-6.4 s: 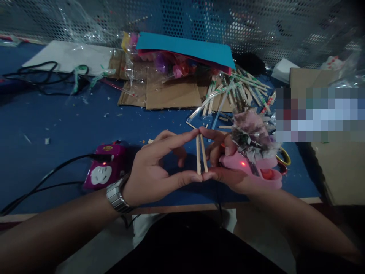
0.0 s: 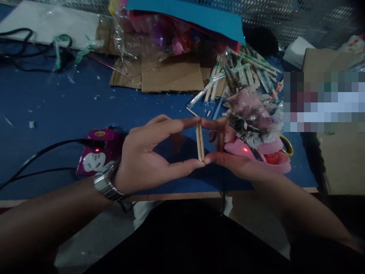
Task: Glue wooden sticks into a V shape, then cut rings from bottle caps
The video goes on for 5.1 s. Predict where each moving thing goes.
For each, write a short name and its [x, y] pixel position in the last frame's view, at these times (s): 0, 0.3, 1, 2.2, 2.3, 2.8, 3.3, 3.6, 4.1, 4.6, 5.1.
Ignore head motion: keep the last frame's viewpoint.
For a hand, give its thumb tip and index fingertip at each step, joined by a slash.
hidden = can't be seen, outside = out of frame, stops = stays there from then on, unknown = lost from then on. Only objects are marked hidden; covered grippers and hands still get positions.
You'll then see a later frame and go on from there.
short wooden stick: [198, 143] [203, 147] [209, 162] [204, 151] [202, 149] [202, 149] [204, 153] [205, 156] [201, 151] stops
short wooden stick: [202, 142] [207, 147] [212, 162] [205, 151] [204, 149] [203, 149] [206, 153] [206, 156] [202, 151] stops
pink hot glue gun: hidden hidden [246, 128] [239, 128] [238, 129] [237, 128] [237, 122] [234, 124] [229, 125] [230, 124] [233, 123]
left hand: [204, 167]/[205, 120] [209, 176]/[211, 123] [211, 184]/[216, 141] [212, 178]/[211, 132] [210, 172]/[210, 130] [208, 171]/[210, 132] [209, 171]/[214, 133] [212, 178]/[214, 138] [199, 159]/[205, 133] [201, 160]/[206, 133] [202, 161]/[208, 135]

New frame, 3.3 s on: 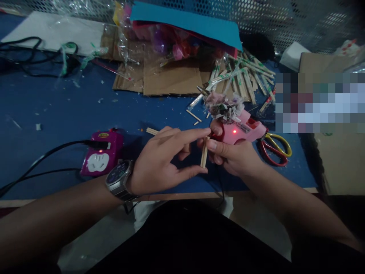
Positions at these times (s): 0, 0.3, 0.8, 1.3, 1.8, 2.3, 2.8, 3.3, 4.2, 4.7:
short wooden stick: [204, 153] [204, 156] [200, 151] [201, 151] [201, 153] [198, 147] [196, 144] [197, 146] [202, 154] [199, 149]
short wooden stick: [205, 153] [205, 156] [201, 151] [202, 151] [203, 153] [201, 147] [198, 144] [199, 146] [205, 154] [202, 149]
pink hot glue gun: [234, 123] [231, 125] [227, 126] [228, 125] [230, 124] [225, 127] [223, 129] [226, 129] [229, 125] [233, 116]
left hand: [209, 171]/[213, 133] [211, 177]/[212, 139] [199, 159]/[204, 134] [201, 160]/[205, 134] [202, 161]/[207, 136] [201, 158]/[205, 130] [201, 157]/[203, 128] [200, 157]/[203, 129] [207, 170]/[208, 137] [205, 167]/[203, 130]
right hand: [205, 145]/[215, 136] [205, 145]/[215, 138] [199, 147]/[209, 139] [202, 141]/[209, 140] [203, 142]/[213, 137] [198, 158]/[207, 141] [197, 161]/[208, 144] [197, 158]/[207, 144] [204, 142]/[214, 138] [210, 125]/[214, 130]

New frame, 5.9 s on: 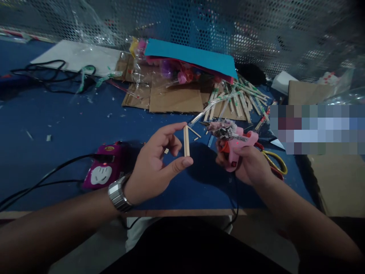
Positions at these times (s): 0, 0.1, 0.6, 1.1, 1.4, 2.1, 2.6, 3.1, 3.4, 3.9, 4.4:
short wooden stick: [185, 142] [185, 142] [189, 147] [191, 152] stops
short wooden stick: [188, 142] [188, 142] [191, 147] [193, 152] stops
pink hot glue gun: [232, 140] [231, 138] [240, 147] [236, 154] [234, 154] stops
left hand: [193, 157]/[186, 125] [193, 157]/[185, 124] [199, 172]/[191, 128] [201, 177]/[194, 133] [201, 178]/[193, 133] [201, 178]/[193, 133] [201, 177]/[192, 132] [200, 177]/[193, 133] [201, 177]/[193, 132] [201, 179]/[192, 133] [203, 182]/[194, 134]
right hand: [232, 147]/[222, 146] [229, 143]/[220, 143] [230, 167]/[226, 161] [216, 176]/[228, 172] [215, 177]/[226, 172] [214, 180]/[221, 172] [214, 179]/[212, 167] [214, 178]/[209, 164] [213, 176]/[210, 167] stops

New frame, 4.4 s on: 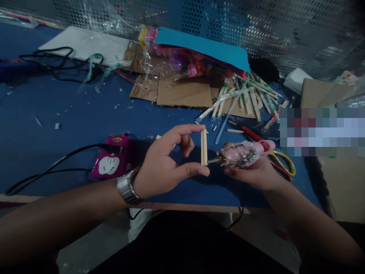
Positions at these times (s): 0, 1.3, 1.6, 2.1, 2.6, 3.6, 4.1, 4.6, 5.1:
left hand: [214, 178]/[207, 128] [214, 178]/[208, 129] [214, 178]/[208, 129] [213, 180]/[209, 130] [212, 180]/[208, 129] [215, 183]/[210, 131] stops
right hand: [222, 171]/[219, 161] [224, 171]/[224, 166] [224, 171]/[223, 165] [224, 170]/[224, 165] [223, 170]/[226, 166] [223, 167]/[224, 161] [223, 166]/[224, 161] [223, 166]/[219, 157] [223, 164]/[220, 158]

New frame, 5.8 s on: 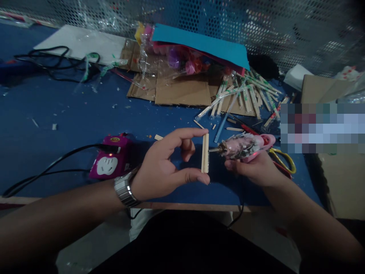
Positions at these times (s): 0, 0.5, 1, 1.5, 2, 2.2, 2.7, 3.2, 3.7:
right hand: [223, 162]/[225, 159] [223, 162]/[232, 163] [223, 161]/[231, 161] [223, 162]/[233, 160] [223, 162]/[232, 158] [223, 162]/[230, 157] [224, 158]/[236, 161] [224, 158]/[238, 161] [225, 157]/[235, 159]

